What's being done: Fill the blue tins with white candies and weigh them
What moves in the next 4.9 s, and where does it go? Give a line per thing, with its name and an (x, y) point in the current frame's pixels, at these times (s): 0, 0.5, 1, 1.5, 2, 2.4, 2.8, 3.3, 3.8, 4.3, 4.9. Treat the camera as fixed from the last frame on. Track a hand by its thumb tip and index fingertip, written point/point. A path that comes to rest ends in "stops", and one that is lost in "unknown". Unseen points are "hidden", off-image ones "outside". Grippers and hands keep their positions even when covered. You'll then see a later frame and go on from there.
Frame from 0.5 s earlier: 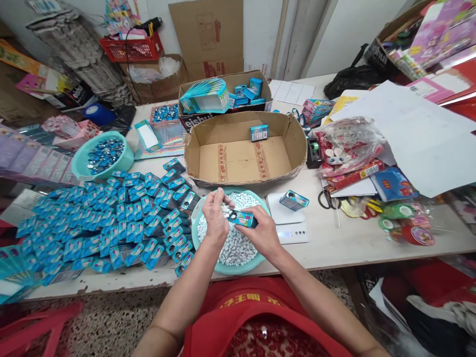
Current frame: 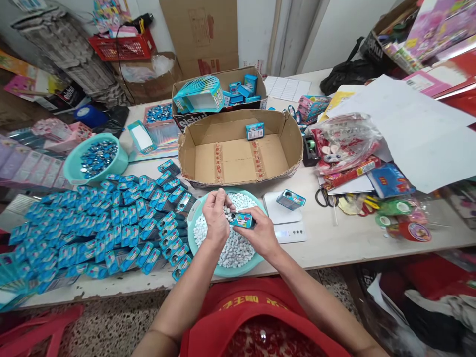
blue candy tin: (241, 220) (255, 223) (334, 229) (334, 228) (334, 228) (334, 228) (334, 228) (331, 230) (330, 230) (331, 229) (291, 206)
blue candy tin: (291, 199) (291, 199) (291, 199) (292, 200) (266, 209) (273, 207) (291, 204) (289, 203) (289, 203) (292, 205) (163, 246)
left hand: (222, 189)/(224, 199) (217, 189)/(217, 199) (236, 201)/(233, 204) (235, 191)/(234, 203) (260, 175)/(263, 192) (249, 177)/(251, 182) (226, 198)/(223, 202) (234, 194)/(231, 199) (232, 198)/(229, 201) (286, 208)/(292, 199) (174, 255)/(169, 237)
right hand: (234, 226)/(238, 215) (249, 232)/(254, 217) (331, 229)/(342, 231) (294, 203)/(306, 193) (266, 211)/(268, 202) (274, 208)/(278, 198) (292, 203)/(297, 196) (328, 230)/(343, 229) (329, 230)/(337, 231) (330, 228)/(337, 227) (294, 212)/(310, 201)

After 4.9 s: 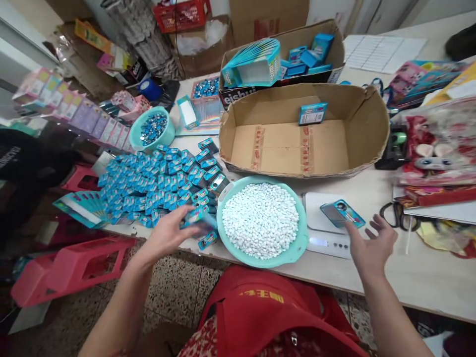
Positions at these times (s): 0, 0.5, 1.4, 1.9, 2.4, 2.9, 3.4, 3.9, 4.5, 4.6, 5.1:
blue candy tin: (343, 213) (343, 213) (302, 209) (188, 132) (193, 144) stops
blue candy tin: (312, 113) (312, 113) (312, 113) (312, 113) (305, 115) (300, 125) (406, 258) (387, 266) (283, 203) (272, 202) (271, 201)
left hand: (204, 228)/(201, 210) (219, 244)/(216, 230) (286, 209)/(300, 195) (191, 137)/(186, 131) (203, 164)/(201, 159) (264, 196)/(256, 191) (262, 196)/(260, 195) (249, 187)/(250, 190) (244, 175)/(246, 180) (244, 171)/(247, 176) (251, 170)/(250, 177)
right hand: (345, 220)/(372, 212) (363, 243)/(383, 240) (299, 212)/(307, 196) (310, 134)/(320, 125) (301, 115)/(308, 114) (299, 126)/(305, 118) (419, 262)/(424, 257) (371, 256)/(395, 250) (276, 208)/(288, 197) (265, 207)/(276, 196) (261, 205)/(270, 195)

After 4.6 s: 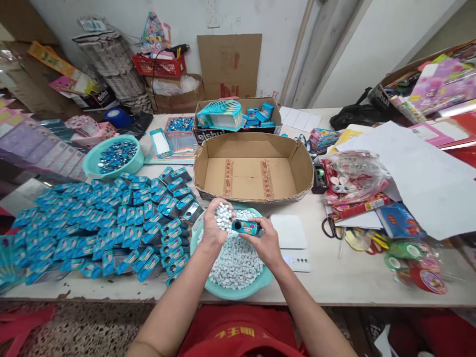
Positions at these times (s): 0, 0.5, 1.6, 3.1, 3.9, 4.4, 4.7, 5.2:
blue candy tin: (245, 227) (244, 226) (243, 229) (254, 234) (243, 233) stops
left hand: (222, 200)/(223, 205) (227, 199)/(226, 205) (230, 200)/(231, 206) (229, 216)/(228, 220) (228, 203)/(227, 213) (231, 200)/(228, 209) (231, 201)/(229, 208) (239, 205)/(234, 210)

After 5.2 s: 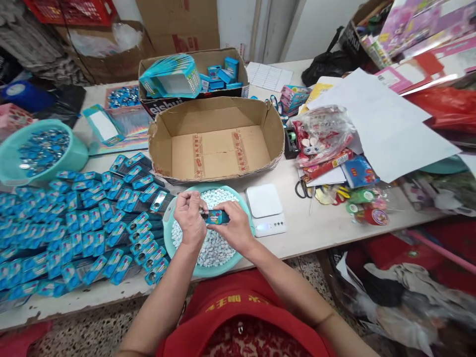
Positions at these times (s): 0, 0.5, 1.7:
blue candy tin: (216, 216) (264, 200) (268, 197)
left hand: (199, 190)/(197, 197) (200, 197)/(198, 202) (208, 199)/(207, 201)
right hand: (206, 223)/(213, 211) (260, 205)/(269, 194) (298, 213)/(299, 211)

